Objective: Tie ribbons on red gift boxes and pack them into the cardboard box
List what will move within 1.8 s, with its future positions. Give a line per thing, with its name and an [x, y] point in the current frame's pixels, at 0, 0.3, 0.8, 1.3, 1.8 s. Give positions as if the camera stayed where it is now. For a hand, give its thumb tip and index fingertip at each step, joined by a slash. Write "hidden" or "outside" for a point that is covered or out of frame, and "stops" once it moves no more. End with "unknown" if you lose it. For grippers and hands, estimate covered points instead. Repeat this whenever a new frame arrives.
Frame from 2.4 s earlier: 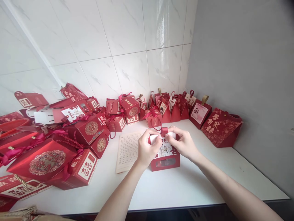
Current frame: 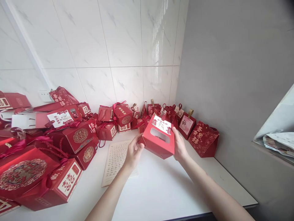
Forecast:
red window gift box with white couple card: [159, 137] [166, 140] [165, 142] [164, 146] [114, 127]
left hand: [144, 144]/[146, 132] [156, 163]/[152, 137] [155, 164]/[152, 140] [153, 152]/[157, 142] [106, 127]/[111, 131]
right hand: [172, 127]/[167, 131] [180, 127]/[177, 135] [177, 129]/[173, 133] [174, 131]/[175, 140] [152, 145]/[150, 156]

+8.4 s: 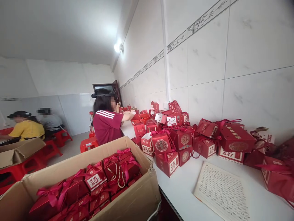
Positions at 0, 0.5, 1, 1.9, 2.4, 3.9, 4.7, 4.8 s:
small red gift box with ribbon bow: [281, 178] [281, 178] [281, 178] [281, 178] [281, 178] [281, 178] outside outside

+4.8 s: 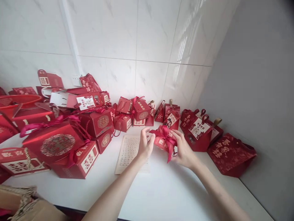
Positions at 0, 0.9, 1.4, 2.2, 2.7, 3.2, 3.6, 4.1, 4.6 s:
left hand: [152, 134]/[150, 128] [160, 140]/[155, 142] [163, 144]/[161, 149] [165, 141]/[165, 149] [163, 142]/[156, 131] unknown
right hand: [167, 153]/[170, 131] [172, 152]/[177, 131] [173, 150]/[178, 129] [171, 147]/[168, 146] [167, 155]/[163, 154] [163, 155]/[161, 157] [163, 158]/[158, 158] [163, 160]/[159, 161] [162, 160]/[159, 162]

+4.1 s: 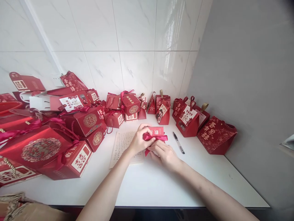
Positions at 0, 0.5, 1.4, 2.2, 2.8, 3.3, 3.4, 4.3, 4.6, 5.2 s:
left hand: [153, 138]/[151, 137] [152, 138]/[153, 139] [152, 136]/[153, 136] [152, 135]/[151, 134] [146, 130]/[146, 131] [145, 131]/[145, 132] [145, 131]/[145, 132] [144, 127]/[145, 131] [143, 127]/[144, 131] [138, 124]/[138, 131]
right hand: [151, 150]/[148, 151] [151, 151]/[148, 153] [161, 141]/[161, 143] [160, 134]/[166, 140] [162, 131]/[166, 137] [164, 130]/[169, 136] [165, 130]/[170, 136] [158, 145]/[165, 121] stops

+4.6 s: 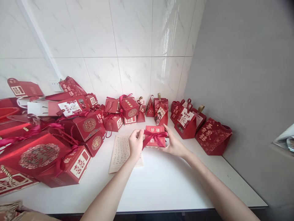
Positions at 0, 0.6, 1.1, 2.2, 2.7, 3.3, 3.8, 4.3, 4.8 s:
small red gift box with ribbon bow: [155, 136] [155, 137] [155, 137] [149, 133] [154, 138] [155, 141] [155, 144] [154, 138] [153, 138]
left hand: [143, 130]/[144, 134] [138, 127]/[138, 133] [144, 130]/[143, 131] [149, 135]/[141, 128] [152, 134]/[145, 130] [154, 139]/[145, 132] [156, 141]/[145, 133] [154, 138]/[147, 131] [154, 138]/[146, 131]
right hand: [158, 147]/[163, 124] [159, 148]/[163, 124] [159, 148]/[163, 124] [159, 138]/[160, 148] [148, 154]/[153, 160] [148, 161]/[153, 164] [146, 162]/[153, 167] [150, 153]/[155, 162] [162, 147]/[171, 152]

